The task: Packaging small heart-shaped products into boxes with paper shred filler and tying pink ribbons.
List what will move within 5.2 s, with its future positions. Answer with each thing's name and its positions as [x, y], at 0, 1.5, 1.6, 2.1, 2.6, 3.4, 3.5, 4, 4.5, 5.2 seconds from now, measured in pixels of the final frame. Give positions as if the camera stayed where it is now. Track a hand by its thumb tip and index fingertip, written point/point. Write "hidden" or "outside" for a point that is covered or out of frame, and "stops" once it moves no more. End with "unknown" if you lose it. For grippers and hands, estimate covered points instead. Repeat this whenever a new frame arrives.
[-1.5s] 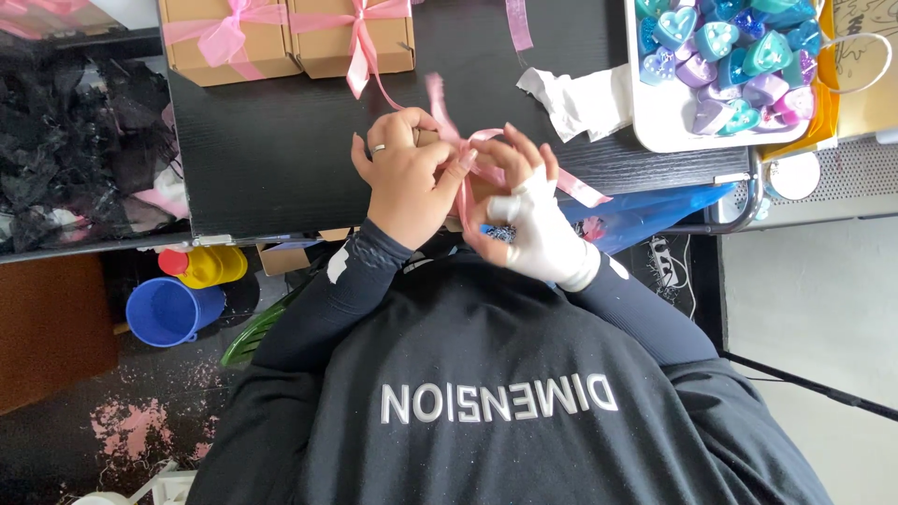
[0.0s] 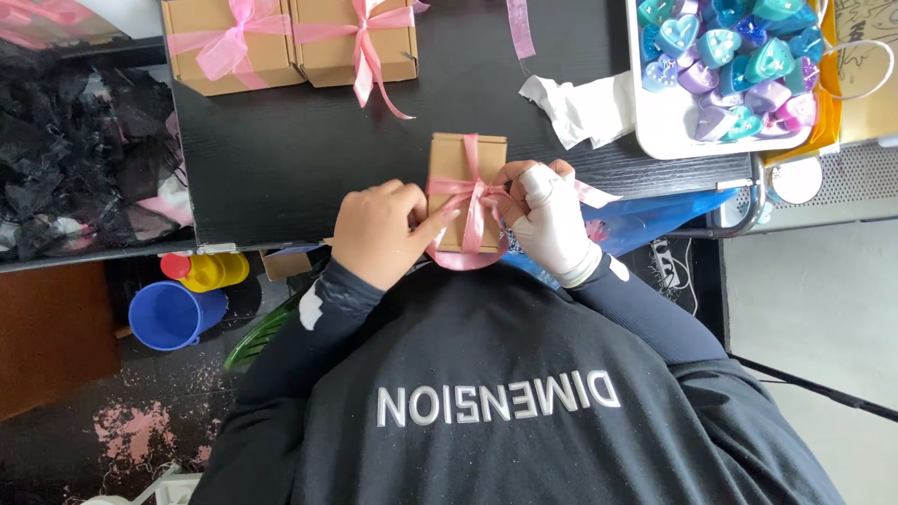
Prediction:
small brown cardboard box: [467, 192] [476, 178] [476, 178] [474, 176] [473, 176] [479, 174] [479, 174] [479, 179] stops
pink satin ribbon: [474, 191] [472, 174] [472, 174] [470, 172] [470, 173] [481, 172] [482, 171] [488, 171] [496, 174] [507, 177]
left hand: [456, 215]/[414, 222] [395, 209]/[391, 197] [397, 210]/[394, 196] [444, 200]/[415, 177] [428, 213]/[427, 219] [485, 182]/[493, 165] [484, 182]/[493, 160] [490, 177]/[494, 151] [496, 183]/[508, 160] [506, 194]/[517, 147]
right hand: [489, 200]/[500, 183] [500, 197]/[482, 171] [500, 196]/[480, 170] [498, 196]/[477, 171] [499, 195]/[479, 175] [504, 193]/[496, 179] [505, 192]/[497, 177] [502, 183]/[504, 169] [519, 176]/[534, 155] [559, 119]/[555, 95]

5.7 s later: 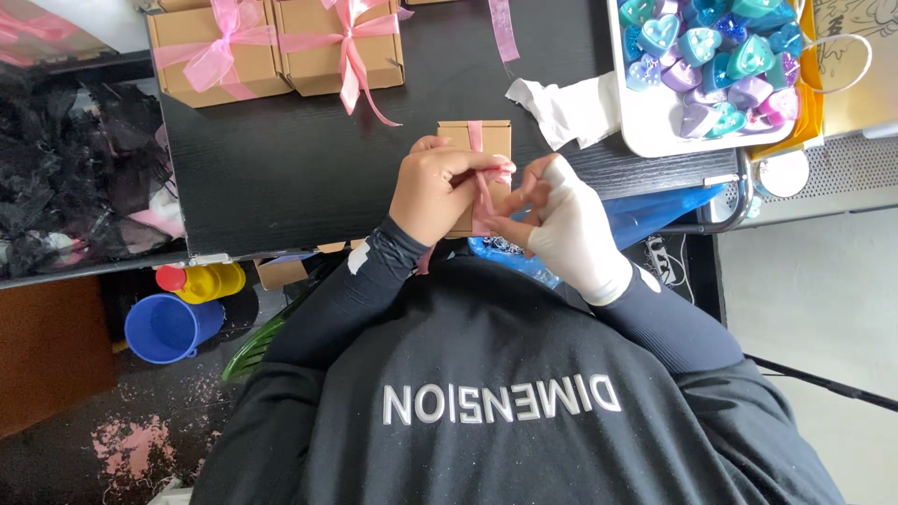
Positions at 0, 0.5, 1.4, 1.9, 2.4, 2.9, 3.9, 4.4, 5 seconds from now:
small brown cardboard box: [474, 178] [478, 188] [484, 198] [482, 190] [481, 196] [481, 198] [437, 69] [478, 61] [449, 12]
pink satin ribbon: [485, 180] [489, 182] [491, 188] [485, 186] [487, 193] [487, 193] [437, 60] [476, 53] [442, 2]
left hand: [488, 174]/[501, 163] [492, 182]/[495, 184] [481, 192]/[472, 126] [415, 184]/[406, 167] [435, 194]/[427, 190] [436, 195]/[427, 194] [385, 196]/[379, 182] [368, 189]/[359, 171] [206, 57]/[135, 43]
right hand: [492, 220]/[528, 191] [505, 180]/[531, 159] [503, 185]/[514, 185] [542, 169]/[547, 179] [530, 196]/[543, 190] [580, 178]/[559, 177] [481, 91]/[447, 22] [496, 114]/[497, 25] [444, 67]/outside

